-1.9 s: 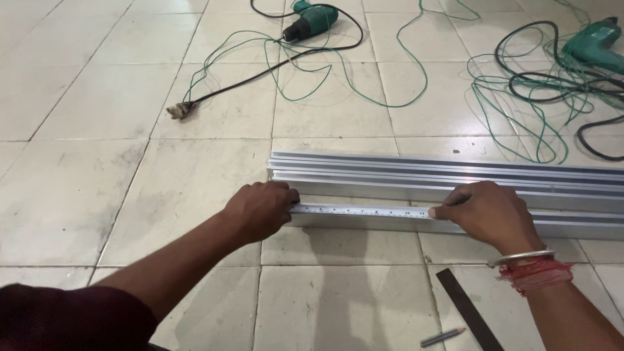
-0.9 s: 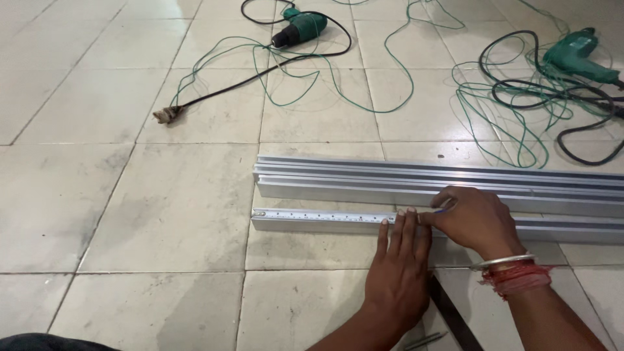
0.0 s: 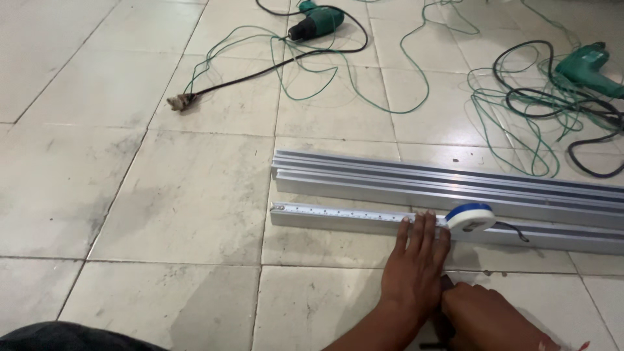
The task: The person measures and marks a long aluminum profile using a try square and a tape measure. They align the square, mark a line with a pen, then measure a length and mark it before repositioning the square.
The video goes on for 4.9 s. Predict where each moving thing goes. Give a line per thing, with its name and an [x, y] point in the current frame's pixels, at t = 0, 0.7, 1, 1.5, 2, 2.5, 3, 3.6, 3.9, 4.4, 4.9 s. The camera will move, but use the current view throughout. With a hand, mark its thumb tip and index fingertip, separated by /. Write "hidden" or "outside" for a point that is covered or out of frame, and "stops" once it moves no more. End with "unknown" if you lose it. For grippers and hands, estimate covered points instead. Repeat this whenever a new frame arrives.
gray pencil: [436, 346] [405, 181] [400, 194] [394, 199] stops
right hand: [460, 333]/[459, 321] [395, 185]/[396, 188] [389, 200]/[388, 199] [378, 206]/[386, 209] [378, 207]/[387, 209] [378, 207]/[386, 207] stops

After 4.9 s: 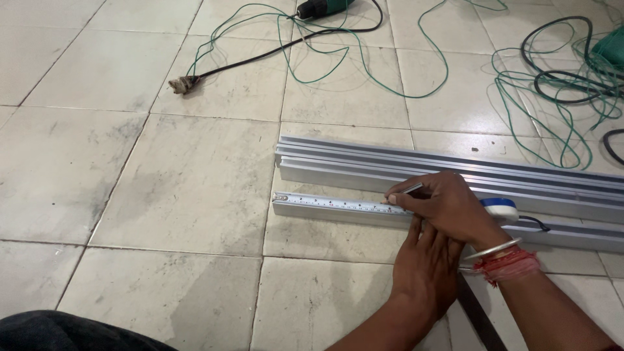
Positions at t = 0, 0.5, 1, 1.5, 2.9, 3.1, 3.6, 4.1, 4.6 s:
blue and white tape measure: [500, 210] [500, 210] [482, 212] [488, 211] hidden hidden hidden hidden hidden
gray pencil: [405, 192] [404, 193] [476, 160] [495, 193] [431, 194] [430, 194] [430, 194] [429, 194] [433, 190]
left hand: [457, 268]/[459, 224] [457, 272]/[458, 226] [456, 257]/[457, 218] [457, 262]/[457, 212] [463, 273]/[447, 226] [463, 274]/[446, 226] [466, 275]/[446, 227] [465, 276]/[447, 226] [463, 275]/[448, 222]
right hand: [390, 199]/[392, 199] [388, 199]/[392, 199] [458, 182]/[452, 170] [473, 226]/[475, 203] [416, 199]/[421, 195] [416, 201]/[421, 198] [416, 202]/[419, 198] [416, 203]/[421, 200] [418, 198]/[421, 197]

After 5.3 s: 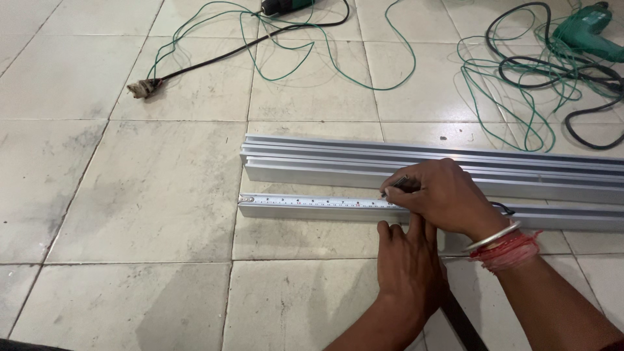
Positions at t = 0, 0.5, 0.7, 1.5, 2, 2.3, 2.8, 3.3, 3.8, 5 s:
blue and white tape measure: hidden hidden hidden hidden [453, 201] [455, 197] [473, 265] [507, 291] hidden [527, 294]
gray pencil: [398, 185] [398, 185] [399, 185] [399, 184] [441, 176] [446, 168] [428, 203] [412, 234] [397, 262] [389, 298]
left hand: [436, 268]/[418, 213] [435, 265]/[418, 212] [435, 265]/[418, 212] [435, 265]/[420, 210] [423, 248]/[420, 202] [374, 201]/[374, 182] [319, 247]/[314, 207] [232, 219]/[216, 141] [266, 221]/[258, 136] [263, 208]/[261, 132]
right hand: [384, 195]/[387, 191] [384, 193]/[388, 189] [384, 196]/[389, 191] [387, 190]/[389, 186] [439, 222]/[431, 188] [431, 213]/[431, 182] [457, 287]/[452, 253] [512, 276]/[509, 248] [394, 279]/[409, 269] [381, 217]/[400, 161]

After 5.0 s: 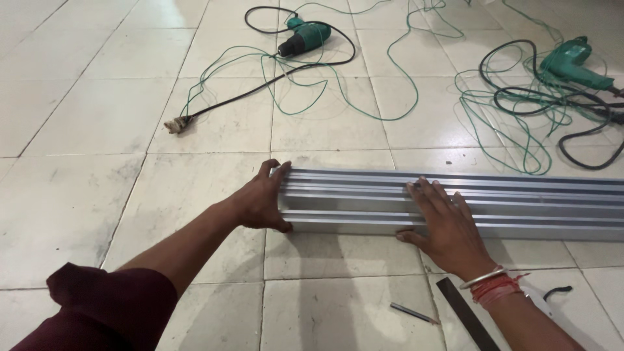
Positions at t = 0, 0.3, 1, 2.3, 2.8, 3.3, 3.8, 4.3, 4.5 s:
long aluminum profile: [452, 227] [455, 220] [438, 220] [420, 219] [416, 219] [436, 219] [440, 222] [435, 221] [434, 221]
left hand: [288, 230]/[284, 161] [290, 224]/[282, 162] [285, 222]/[275, 164] [276, 219]/[292, 212] [274, 222]/[292, 216] [263, 227]/[287, 217] [264, 226]/[281, 213] [260, 216]/[278, 196] [261, 217]/[280, 195]
right hand: [398, 236]/[412, 185] [401, 231]/[412, 185] [409, 229]/[414, 183] [438, 235]/[434, 218] [435, 229]/[431, 216] [401, 220]/[403, 210] [398, 222]/[400, 205] [400, 224]/[396, 204] [396, 224]/[394, 203]

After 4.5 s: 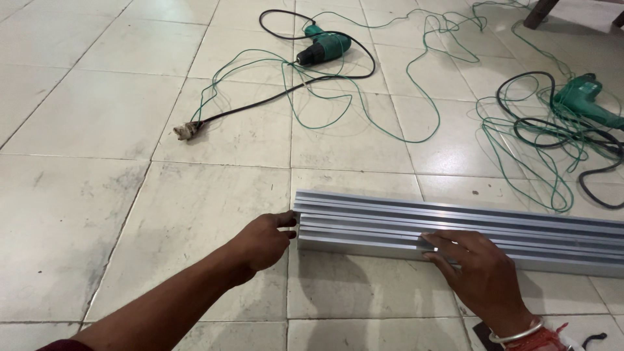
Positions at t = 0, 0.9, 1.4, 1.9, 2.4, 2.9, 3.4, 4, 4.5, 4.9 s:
long aluminum profile: [462, 254] [464, 254] [474, 257] [476, 257] [477, 258] [477, 257] [470, 257] [422, 240] stops
left hand: [281, 242]/[300, 217] [283, 244]/[303, 218] [283, 243]/[302, 221] [282, 235]/[289, 209] [283, 237]/[297, 204] [281, 237]/[297, 204] [296, 230]/[305, 214] [306, 234]/[311, 234] [303, 237]/[322, 231] [307, 230]/[316, 220]
right hand: [428, 259]/[427, 236] [428, 258]/[425, 235] [427, 259]/[424, 234] [426, 259]/[423, 235] [426, 259]/[422, 233] [426, 259]/[422, 233] [427, 263]/[427, 230] [416, 256]/[406, 234] stops

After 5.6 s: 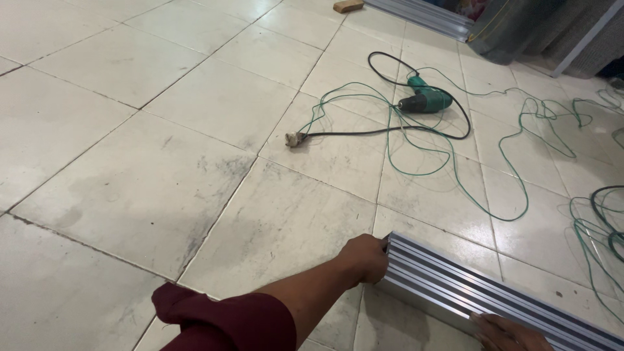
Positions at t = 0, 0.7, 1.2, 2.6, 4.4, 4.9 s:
long aluminum profile: [480, 324] [499, 333] outside outside outside outside
left hand: [378, 263]/[389, 256] [387, 248]/[380, 217] [365, 285]/[356, 236] [440, 330]/[448, 259] [463, 334]/[462, 263] [463, 338]/[466, 266]
right hand: [472, 334]/[465, 309] outside/[492, 307] outside/[556, 327] outside/[521, 281] unknown

